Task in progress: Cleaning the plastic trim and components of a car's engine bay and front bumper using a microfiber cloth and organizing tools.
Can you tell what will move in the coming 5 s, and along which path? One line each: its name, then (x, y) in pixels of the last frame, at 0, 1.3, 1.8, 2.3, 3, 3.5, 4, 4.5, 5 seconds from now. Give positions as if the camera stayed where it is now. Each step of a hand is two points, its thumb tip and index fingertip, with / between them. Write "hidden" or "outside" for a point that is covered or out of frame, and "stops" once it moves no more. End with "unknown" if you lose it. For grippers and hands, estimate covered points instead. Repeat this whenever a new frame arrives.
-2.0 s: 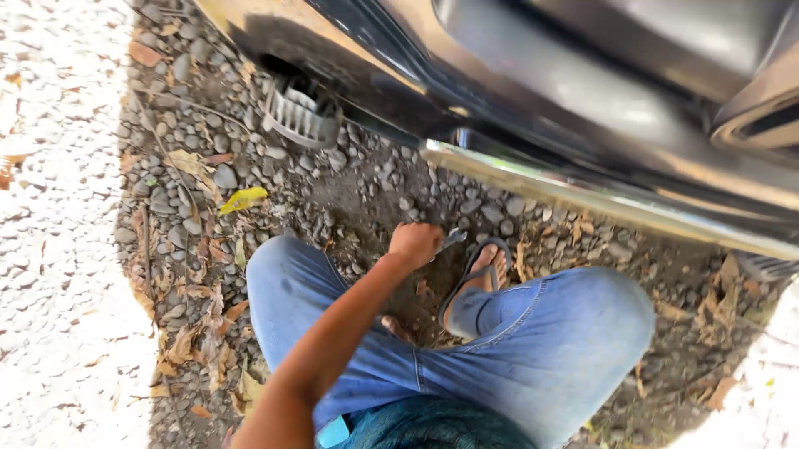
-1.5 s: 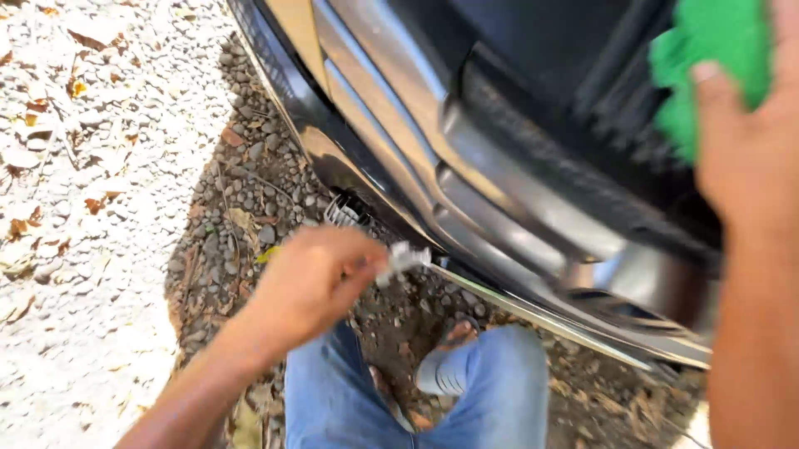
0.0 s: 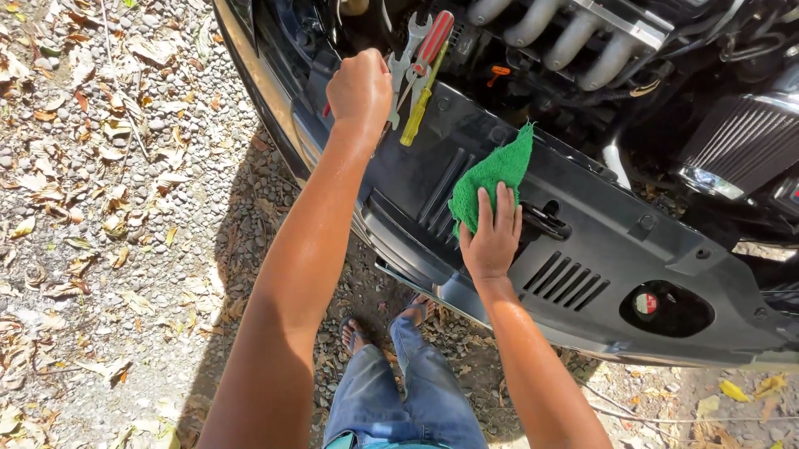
green microfiber cloth: (492, 181) (467, 201) (431, 195) (422, 203) (607, 242) (559, 254) (617, 216) (606, 227) (614, 209)
left hand: (386, 73)/(383, 81) (353, 170)/(321, 169) (347, 232)/(326, 211) (376, 272)/(364, 241) (510, 172)/(526, 135) (517, 157)/(527, 118) (513, 155)/(525, 119) stops
right hand: (463, 219)/(481, 191) (442, 238)/(447, 190) (407, 210)/(395, 176) (414, 218)/(420, 180) (620, 247)/(650, 228) (531, 273)/(548, 251) (612, 206)/(651, 185) (597, 229)/(622, 202) (581, 224)/(612, 203)

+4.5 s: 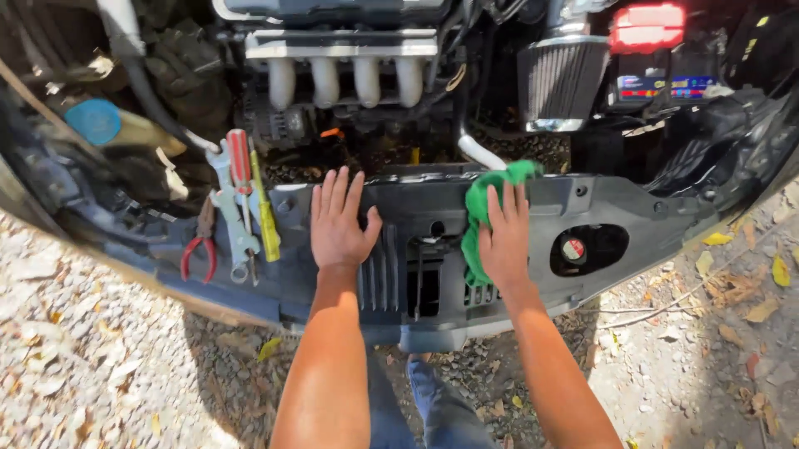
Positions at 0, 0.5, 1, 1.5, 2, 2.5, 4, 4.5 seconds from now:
green microfiber cloth: (492, 215) (483, 203) (538, 200) (496, 307) (514, 239) (622, 210) (520, 312) (488, 297)
right hand: (488, 219)/(490, 188) (467, 229)/(479, 198) (540, 212)/(546, 195) (537, 318)/(530, 302) (480, 252)/(501, 223) (654, 189)/(674, 185) (502, 308)/(534, 293) (449, 308)/(466, 284)

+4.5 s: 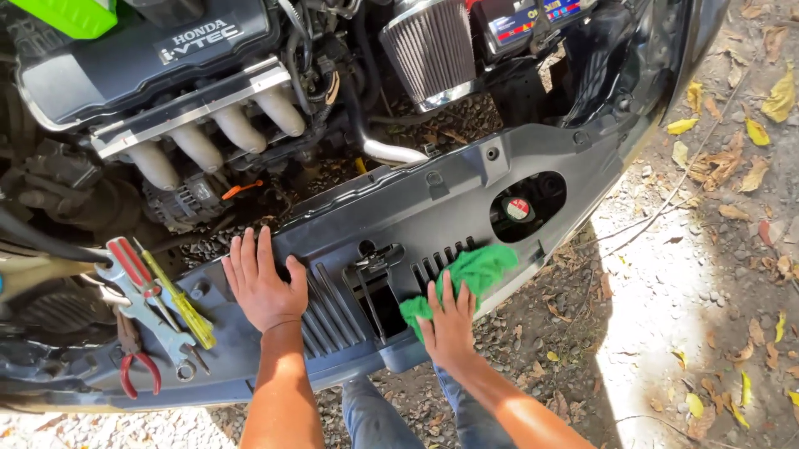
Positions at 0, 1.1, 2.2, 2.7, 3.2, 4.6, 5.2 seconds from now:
green microfiber cloth: (459, 284) (353, 227) (321, 328) (274, 363) (266, 308) (341, 377) (300, 340)
left hand: (286, 258)/(264, 229) (294, 252)/(258, 225) (346, 354)/(345, 335) (319, 358)/(273, 352) (306, 293)/(277, 273) (342, 418)/(330, 406) (312, 371)/(259, 358)
right hand: (421, 313)/(430, 282) (425, 202)/(435, 173) stops

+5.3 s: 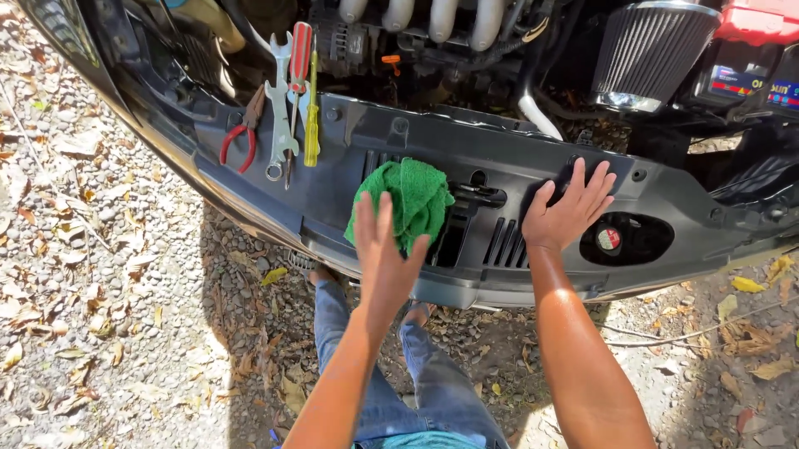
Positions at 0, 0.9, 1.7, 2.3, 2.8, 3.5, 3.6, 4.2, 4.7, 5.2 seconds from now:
green microfiber cloth: (403, 203) (380, 124) (344, 209) (374, 254) (336, 215) (336, 211) (340, 211) (452, 168) (476, 164) (470, 149)
left hand: (426, 237)/(386, 194) (424, 113)/(407, 85) (373, 211)/(355, 201) (394, 260)/(376, 249) (348, 206)/(330, 181) (356, 206)/(327, 175) (367, 206)/(339, 176) (538, 169)/(522, 128) (411, 230)/(395, 170) (385, 255)/(390, 173)
right hand: (553, 181)/(583, 159) (553, 180)/(583, 158) (551, 180)/(582, 157) (554, 184)/(582, 160) (554, 182)/(584, 160) (552, 182)/(583, 159) (552, 182)/(583, 159) (553, 182)/(583, 161) (554, 180)/(588, 159) (457, 157)/(485, 116)

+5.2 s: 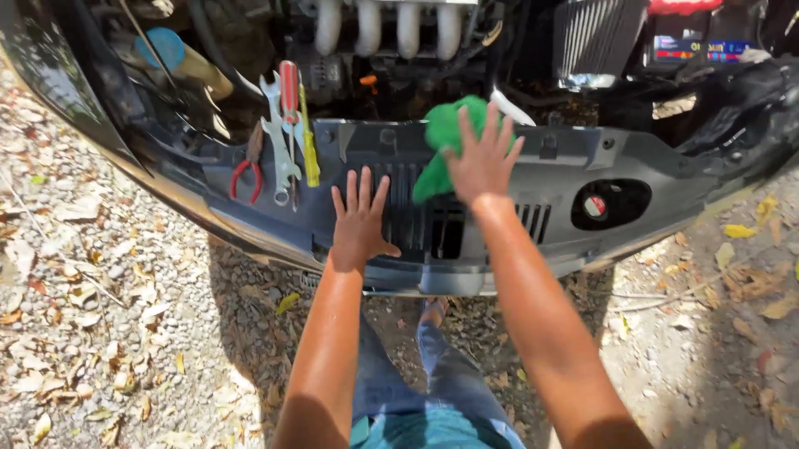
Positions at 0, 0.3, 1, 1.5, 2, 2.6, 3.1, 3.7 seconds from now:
green microfiber cloth: (454, 143) (529, 166) (511, 180) (499, 260) (526, 191) (503, 241) (658, 161) (500, 248)
left hand: (394, 254)/(386, 178) (396, 258)/(386, 179) (396, 256)/(383, 178) (409, 246)/(380, 182) (449, 127)/(433, 110) (447, 128)/(436, 112) (443, 129)/(434, 114) (447, 127)/(439, 110)
right hand: (444, 153)/(462, 112) (513, 185)/(525, 152) (496, 184)/(499, 152) (489, 275)/(501, 246) (503, 196)/(525, 161) (488, 252)/(507, 221) (650, 152)/(696, 140) (467, 275)/(480, 259)

